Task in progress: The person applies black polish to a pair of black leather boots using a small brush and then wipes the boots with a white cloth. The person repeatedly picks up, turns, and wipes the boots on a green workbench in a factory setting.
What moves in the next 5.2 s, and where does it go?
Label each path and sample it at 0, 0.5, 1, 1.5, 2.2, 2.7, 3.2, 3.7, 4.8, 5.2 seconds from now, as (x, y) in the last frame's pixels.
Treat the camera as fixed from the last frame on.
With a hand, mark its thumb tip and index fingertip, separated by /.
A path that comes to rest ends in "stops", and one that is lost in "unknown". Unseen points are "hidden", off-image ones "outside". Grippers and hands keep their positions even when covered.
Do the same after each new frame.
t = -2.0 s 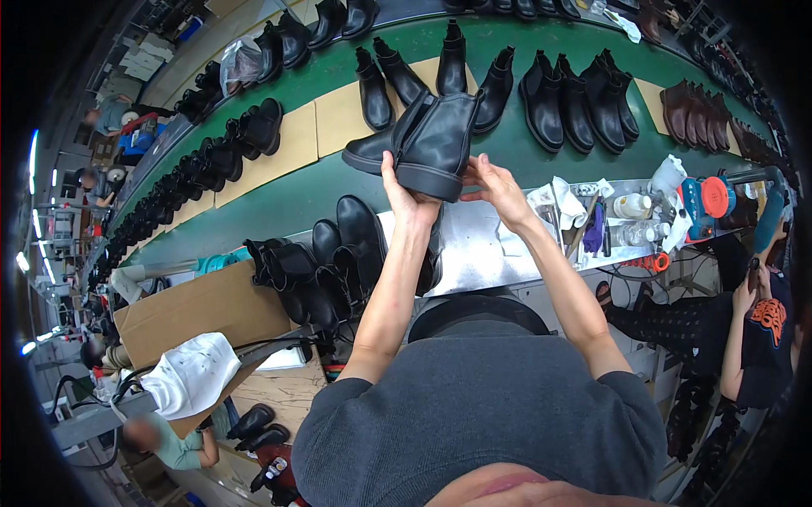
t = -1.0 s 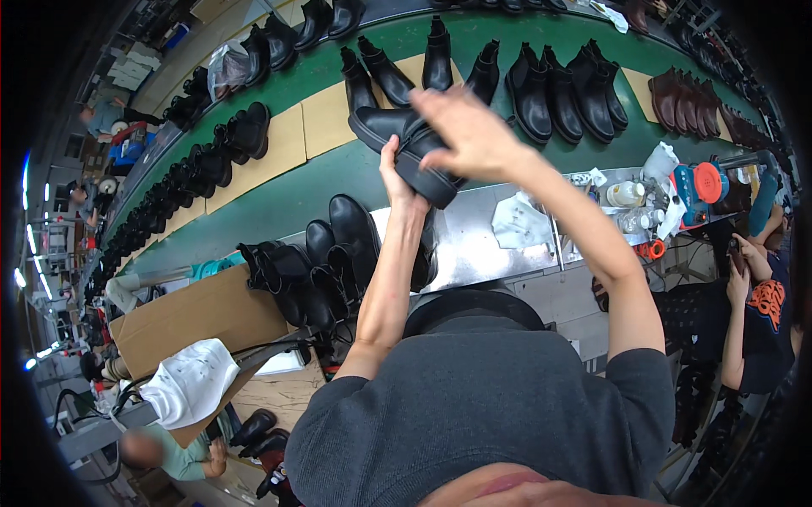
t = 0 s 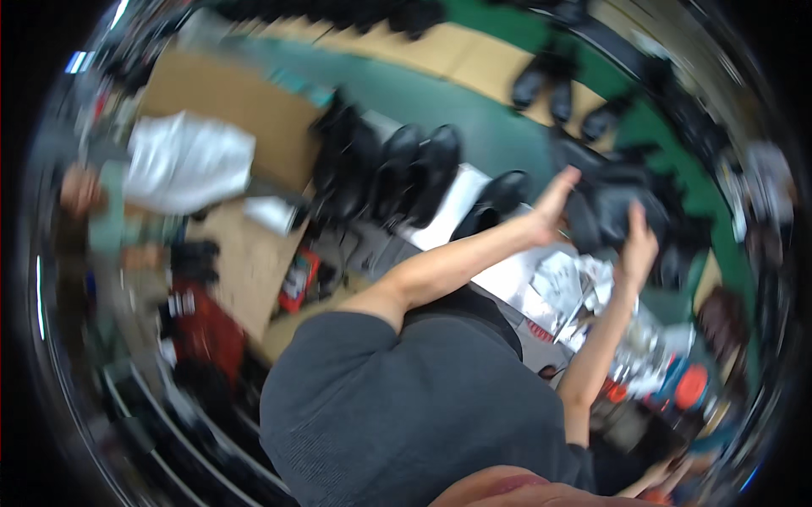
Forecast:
black leather zip boot: (606, 200) (540, 241) stops
round black polish tin: hidden hidden hidden (283, 181) (285, 276) (412, 267) (518, 315) (539, 322) (551, 282) (553, 280)
round polish tin lid: hidden hidden hidden (262, 193) (259, 285) (398, 280) (528, 329) (556, 332) (569, 241) (573, 243)
left hand: (574, 170)/(586, 194) (381, 272)/(391, 274) (294, 294)/(299, 294) (311, 308)/(314, 306) (273, 297)/(251, 264) (410, 292)/(418, 257) (519, 356)/(556, 310) (548, 349)/(569, 319) (568, 265)/(565, 247) (577, 242)/(578, 225)
right hand: (634, 204)/(626, 202) (535, 260)/(555, 248) (513, 329)/(536, 316) (282, 215)/(271, 195) (264, 254)/(269, 272) (409, 297)/(417, 281) (542, 330)/(545, 314) (569, 335)/(568, 326) (558, 298)/(569, 296) (548, 290)/(572, 281)

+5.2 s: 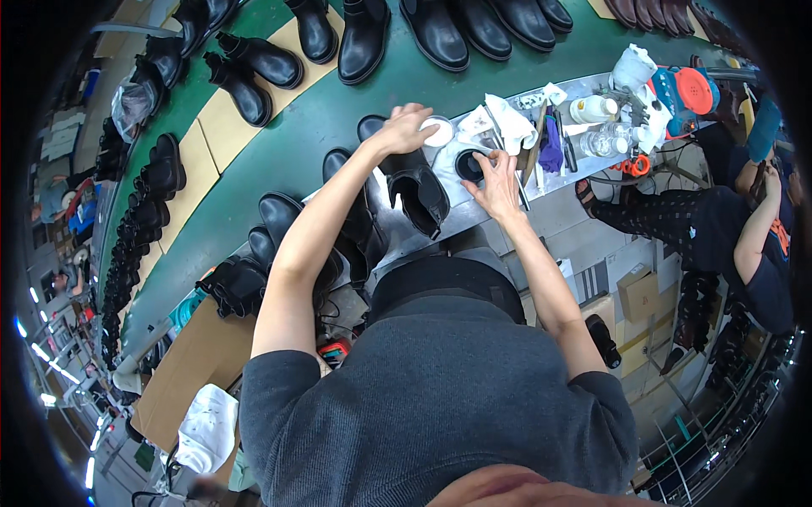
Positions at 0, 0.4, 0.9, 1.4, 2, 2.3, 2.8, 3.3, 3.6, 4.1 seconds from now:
black leather zip boot: (409, 180) (409, 180) (396, 153) (380, 101) (398, 116) (409, 125) (420, 130) (395, 130) (391, 126) (393, 120)
round black polish tin: (471, 165) (473, 165) (465, 172) (452, 186) (452, 186) (452, 186) (452, 186) (452, 186) (472, 164) (471, 164)
left hand: (437, 127)/(425, 109) (372, 199)/(392, 195) (388, 160)/(413, 153) (315, 122)/(332, 103) (346, 122)/(384, 106) (362, 126)/(407, 119) (378, 132)/(418, 131) (348, 136)/(381, 129) (348, 132)/(379, 127) (345, 124)/(379, 122)
right hand: (470, 184)/(478, 155) (461, 182)/(470, 160) (423, 136)/(441, 92) (463, 171)/(442, 150) (440, 171)/(404, 162) (452, 167)/(410, 169) (451, 156)/(419, 160) (508, 147)/(506, 122) (474, 182)/(477, 154) (473, 181)/(476, 159)

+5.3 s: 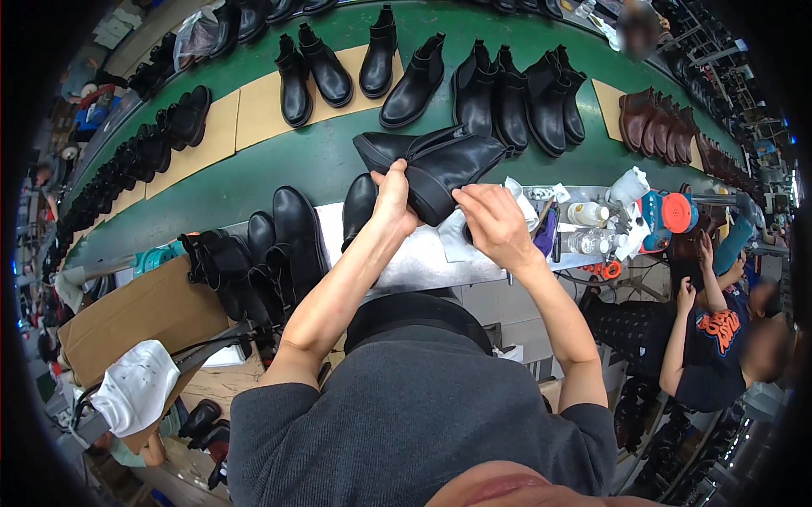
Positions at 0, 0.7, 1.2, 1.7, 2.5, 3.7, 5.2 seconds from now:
black leather zip boot: (434, 167) (451, 170) (447, 168) (449, 171) (442, 160) stops
left hand: (403, 158)/(390, 168) (412, 162)/(437, 170) (409, 161)/(435, 168) (417, 161)/(424, 165) (407, 147)/(413, 148) (410, 152)/(414, 154) (417, 153)/(418, 154)
right hand: (470, 206)/(463, 191) (486, 204)/(472, 191) (486, 208)/(461, 186) (501, 204)/(463, 194) (491, 214)/(456, 200) (492, 205)/(454, 184) (508, 178)/(478, 149)

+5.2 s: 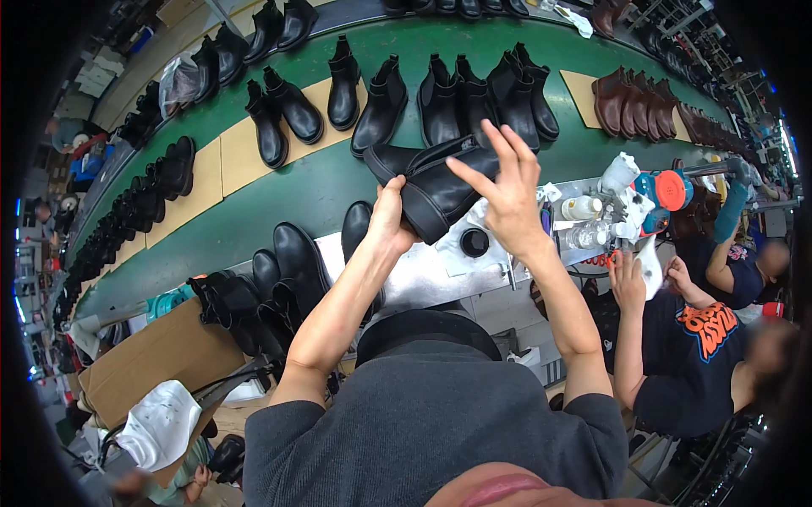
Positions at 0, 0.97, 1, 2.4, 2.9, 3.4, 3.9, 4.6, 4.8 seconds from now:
black leather zip boot: (431, 181) (416, 180) (415, 179) (413, 267) (414, 268) (331, 269) (262, 295) (212, 169) (209, 147)
black leather zip boot: (357, 231) (357, 231) (357, 231) (362, 252) (368, 255) (361, 238) (307, 229) (171, 167) (185, 148)
left hand: (403, 177)/(405, 177) (390, 176)/(387, 165) (389, 177)/(390, 166) (376, 281)/(357, 276) (400, 304)/(393, 297) (343, 300)/(345, 284) (332, 294)/(336, 281) (183, 187)/(180, 188) (186, 148)/(175, 155)
right hand: (491, 189)/(456, 166) (470, 218)/(439, 199) (466, 217)/(436, 198) (527, 241)/(537, 219) (558, 272)/(562, 262) (538, 254)/(551, 230) (549, 241)/(550, 238) (555, 258)/(567, 244) (567, 278)/(579, 263)

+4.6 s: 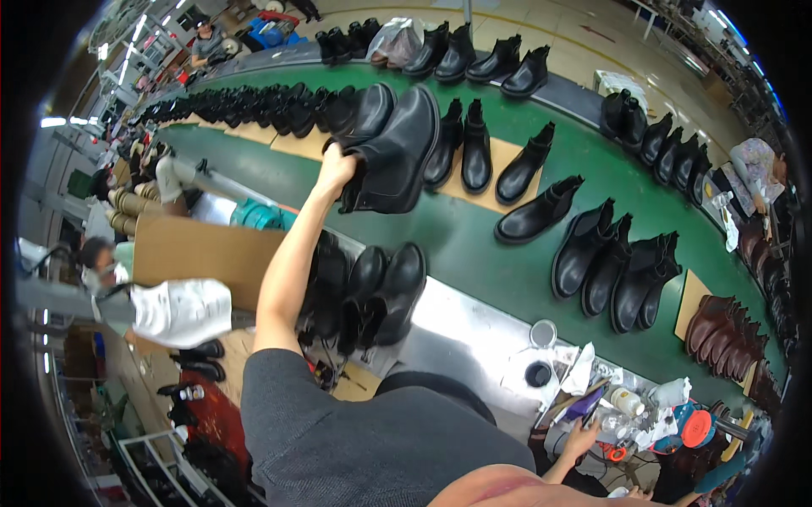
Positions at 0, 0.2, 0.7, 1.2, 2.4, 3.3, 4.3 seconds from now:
black leather zip boot: (396, 155) (397, 126) (404, 122) (396, 117) stops
black leather zip boot: (363, 120) (376, 109) (384, 107) (370, 114) stops
round black polish tin: (538, 374) (538, 374) (538, 374) (538, 374) (535, 378) (503, 328) (473, 362)
round polish tin lid: (543, 333) (543, 333) (543, 333) (571, 339) (538, 376) (506, 324) (468, 363)
left hand: (363, 149)/(357, 144) (378, 108)/(364, 105) (390, 121)/(375, 100) (506, 363)/(513, 354) (531, 372)/(531, 359) (498, 328)/(501, 311) (490, 352)/(479, 333)
right hand: (581, 422)/(597, 418) (576, 444)/(594, 439) (554, 361)/(574, 347) (572, 348)/(581, 339) (535, 384)/(545, 384) (509, 335)/(524, 317) (506, 300)/(493, 321)

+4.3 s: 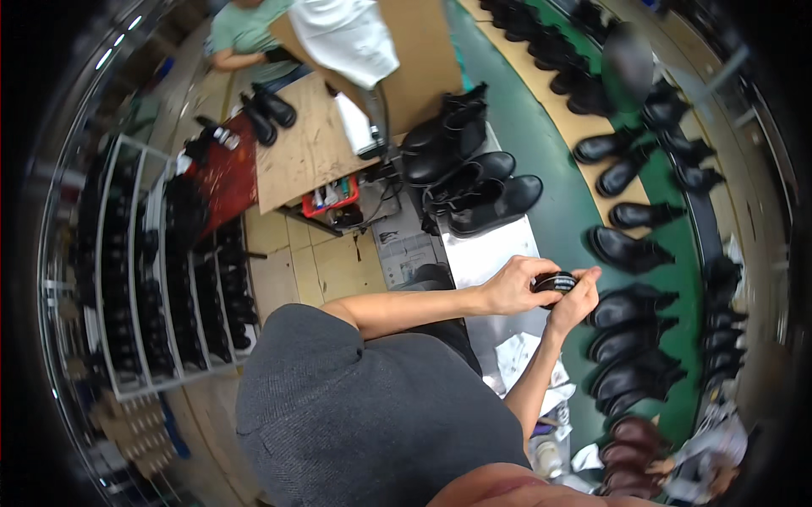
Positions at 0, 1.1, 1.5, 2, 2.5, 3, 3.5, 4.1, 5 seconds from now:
round black polish tin: (554, 285) hidden hidden hidden hidden hidden (340, 117) (357, 120) hidden
round polish tin lid: (554, 280) hidden hidden hidden hidden hidden (340, 116) (356, 119) hidden
black leather Chelsea boot: (605, 146) (605, 146) (605, 146) (605, 146) (597, 133) (620, 197) (500, 276) stops
black leather Chelsea boot: (624, 170) (624, 170) (624, 170) (624, 170) (614, 165) (645, 188) (539, 297) stops
left hand: (554, 296)/(558, 275) (366, 126)/(356, 130) (353, 127)/(348, 127) (537, 133)/(541, 122) (629, 140)/(627, 137) (620, 195)/(631, 197) (449, 207)/(448, 204) (375, 123)/(368, 120) (341, 141)/(337, 139)
right hand: (599, 269)/(568, 280) (463, 245)/(481, 239) (489, 278)/(501, 278) (527, 293)/(511, 315) (535, 293)/(507, 314) (575, 313)/(555, 303) (589, 314)/(581, 303) (591, 343)/(587, 352) (559, 357)/(553, 354)

